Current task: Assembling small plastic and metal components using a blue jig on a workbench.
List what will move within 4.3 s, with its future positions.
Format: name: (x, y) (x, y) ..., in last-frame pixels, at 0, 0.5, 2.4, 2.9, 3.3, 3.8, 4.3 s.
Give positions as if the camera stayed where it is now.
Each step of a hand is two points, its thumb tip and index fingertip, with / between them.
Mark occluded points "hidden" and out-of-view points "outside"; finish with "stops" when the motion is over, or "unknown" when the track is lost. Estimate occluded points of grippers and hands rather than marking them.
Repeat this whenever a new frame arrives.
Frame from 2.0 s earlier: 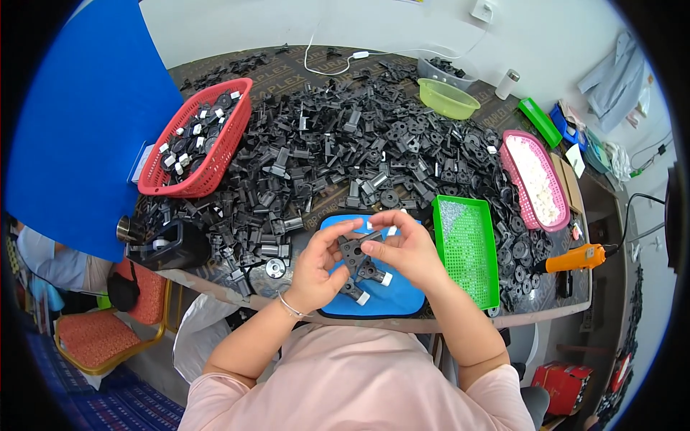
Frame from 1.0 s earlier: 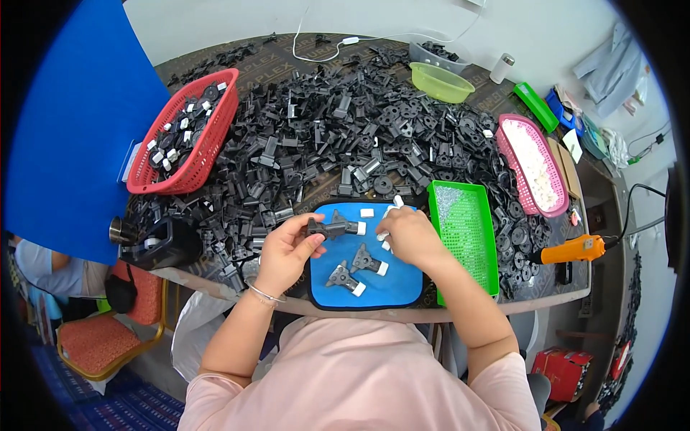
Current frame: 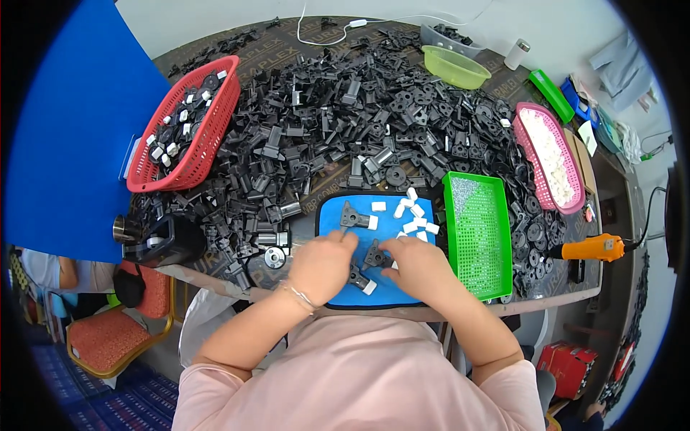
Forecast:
black triangular bracket with white cap: (378, 258) (389, 270) stops
black triangular plastic bracket: hidden hidden (344, 222) (357, 233) (354, 229) (363, 233) (320, 203)
left hand: (344, 255)/(348, 242) (333, 251)/(321, 233) (344, 235)/(336, 209) (358, 247)/(354, 212) (361, 239)/(358, 219) (362, 245)/(359, 223) (320, 217)/(317, 197)
right hand: (389, 274)/(385, 251) (400, 284)/(397, 254) (387, 178)/(390, 166) (366, 221)/(373, 210) (363, 222)/(375, 211) (377, 232)/(377, 216) (371, 229)/(374, 210)

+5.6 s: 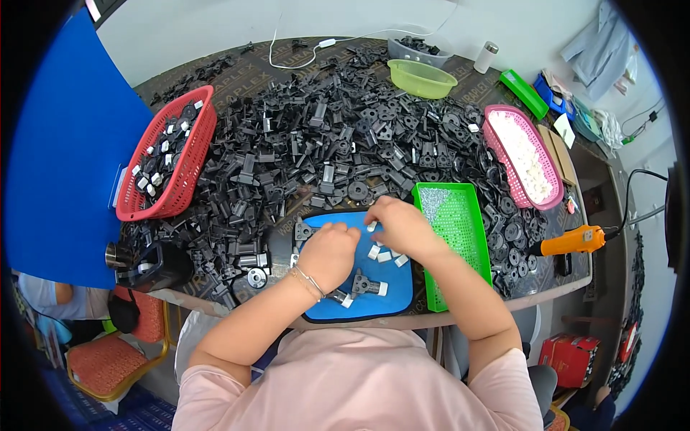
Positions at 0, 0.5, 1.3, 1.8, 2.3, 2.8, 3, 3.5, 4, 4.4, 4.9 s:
small white plastic cap: hidden (360, 251) (340, 250) stops
left hand: (350, 250)/(352, 242) (352, 232)/(353, 222) (315, 224)/(316, 206) (317, 233)/(318, 217) (322, 239)/(325, 224) (327, 245)/(332, 230) (338, 248)/(341, 233) (367, 267)/(369, 254) (378, 297)/(380, 286) (388, 303)/(389, 291) (390, 308)/(391, 295)
right hand: (376, 239)/(371, 225) (385, 226)/(374, 219) outside outside (199, 429)/(187, 423) outside outside unknown

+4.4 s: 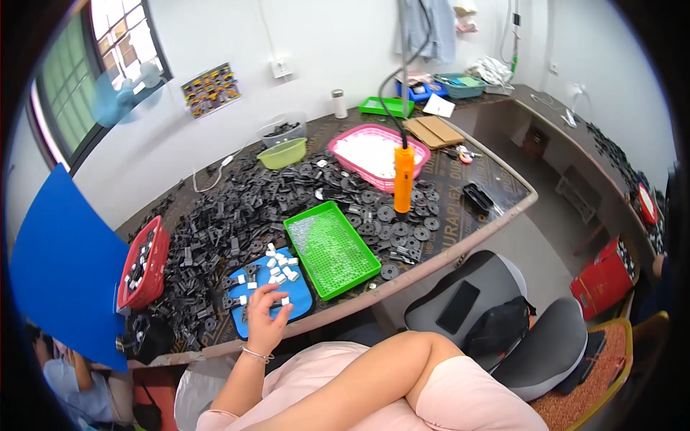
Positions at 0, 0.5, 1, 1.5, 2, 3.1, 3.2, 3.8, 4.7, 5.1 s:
black triangular plastic bracket: hidden hidden hidden hidden hidden hidden hidden hidden (231, 239) (229, 255)
left hand: (289, 308)/(284, 298) (295, 312)/(289, 301) (280, 317)/(274, 307) (258, 311)/(252, 301) (227, 304)/(222, 294) (208, 269)/(206, 258) (208, 267)/(206, 255) (231, 227)/(231, 213) (229, 247)/(234, 235) (225, 260)/(232, 248)
right hand: outside outside outside outside (170, 420)/(129, 414) (272, 251)/(269, 242) (275, 242)/(271, 232) (276, 208)/(273, 202) (245, 232)/(246, 224) (247, 252)/(250, 242)

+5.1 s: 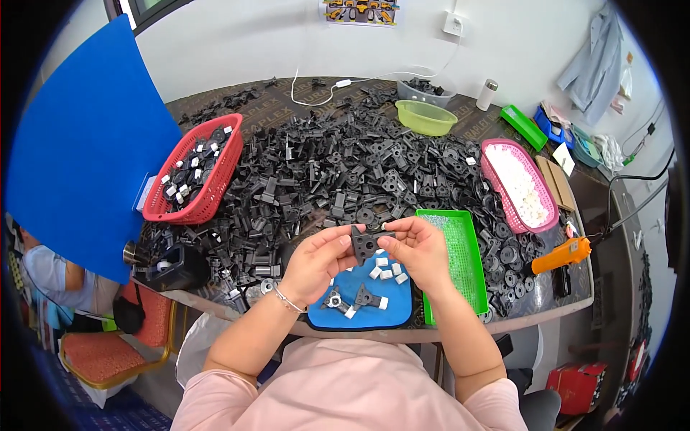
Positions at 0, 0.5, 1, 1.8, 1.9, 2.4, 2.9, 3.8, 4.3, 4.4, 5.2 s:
black triangular plastic bracket: (364, 244) (356, 237) (312, 245) (344, 261) (348, 263) (365, 271) stops
black triangular plastic bracket: hidden hidden hidden hidden hidden hidden hidden (332, 236) (350, 257) (348, 259) (332, 287)
black triangular cover plate: hidden hidden hidden hidden hidden hidden hidden (390, 206) (353, 258) (351, 261) hidden
small white plastic cap: hidden hidden (371, 254) (373, 267) (373, 269) (374, 277) (379, 281) stops
left hand: (347, 240)/(361, 226) (347, 246)/(351, 227) (305, 250)/(306, 233) (349, 281)/(353, 271) (352, 284)/(357, 275) (364, 276)/(360, 264) (324, 231)/(323, 220) (315, 229)/(328, 225) (333, 246)/(346, 239) (343, 257)/(350, 245) (325, 292)/(331, 277)
right hand: (379, 240)/(384, 226) (366, 243)/(367, 231) (377, 260)/(372, 252) (381, 290)/(378, 277) (384, 288)/(382, 275) (392, 266)/(386, 258) (385, 280)/(381, 265) (386, 219)/(384, 195) (357, 272)/(345, 243) (355, 275)/(343, 247) (373, 295)/(374, 278)

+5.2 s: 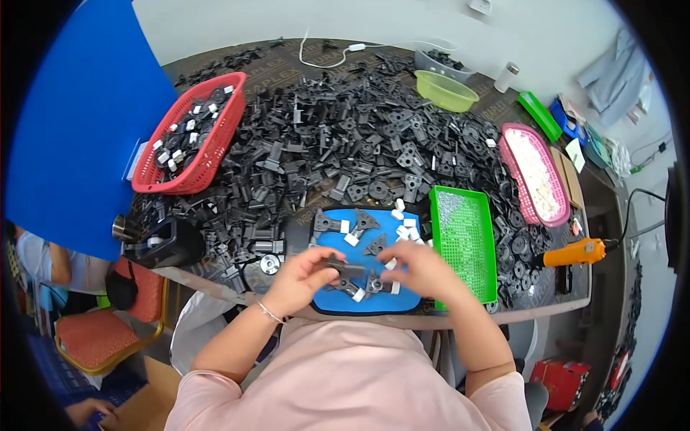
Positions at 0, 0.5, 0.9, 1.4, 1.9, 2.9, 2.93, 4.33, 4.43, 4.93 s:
black triangular plastic bracket: (342, 268) (344, 231) (363, 220) hidden hidden hidden hidden (393, 206) stops
small white plastic cap: hidden (393, 206) (391, 216) hidden hidden hidden hidden hidden hidden (394, 223)
left hand: (334, 274)/(340, 257) (336, 244)/(341, 227) (355, 231)/(361, 215) (383, 222)/(388, 217) (393, 221)/(395, 219) (294, 215)/(266, 182) (293, 218)/(266, 186) (40, 247)/(44, 237) (45, 256)/(50, 244) (63, 253)/(62, 249)
right hand: (384, 278)/(385, 260) (396, 230)/(394, 221) (396, 224)/(391, 214) (410, 237)/(406, 215) (420, 244)/(426, 218) (429, 242)/(439, 217) (425, 242)/(435, 219) (407, 217)/(416, 209) (401, 219)/(409, 210) (397, 228)/(406, 211)

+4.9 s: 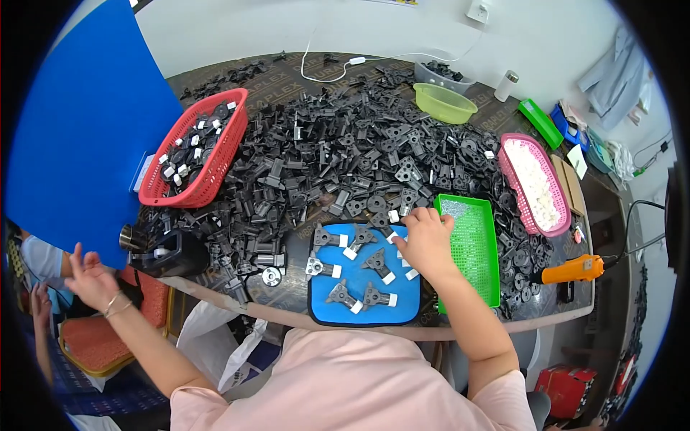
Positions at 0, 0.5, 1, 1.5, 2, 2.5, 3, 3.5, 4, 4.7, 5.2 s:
black triangular plastic bracket: (340, 203) (340, 203) (341, 197) (350, 207) (373, 235) (378, 243) (366, 235) (396, 246) (397, 256) (399, 269) (397, 260)
small white plastic cap: hidden hidden hidden hidden hidden hidden (404, 250) hidden hidden (403, 277) hidden
left hand: (72, 257)/(71, 254) (216, 232)/(208, 212) (332, 219)/(344, 205) (338, 210)/(346, 196) (353, 220)/(374, 218) (370, 246)/(377, 225) (363, 244)/(372, 226) (391, 252)/(401, 238) (400, 261)/(411, 252) (397, 262)/(398, 248) (371, 279)/(377, 268)
right hand: (397, 241)/(405, 223) (417, 227)/(416, 211) (410, 220)/(412, 207) (412, 204)/(412, 198) (394, 232)/(387, 225) (394, 244)/(394, 232) (403, 258)/(407, 249) (414, 244)/(406, 241) (428, 245)/(423, 239) (417, 280)/(420, 270) (401, 277)/(412, 268)

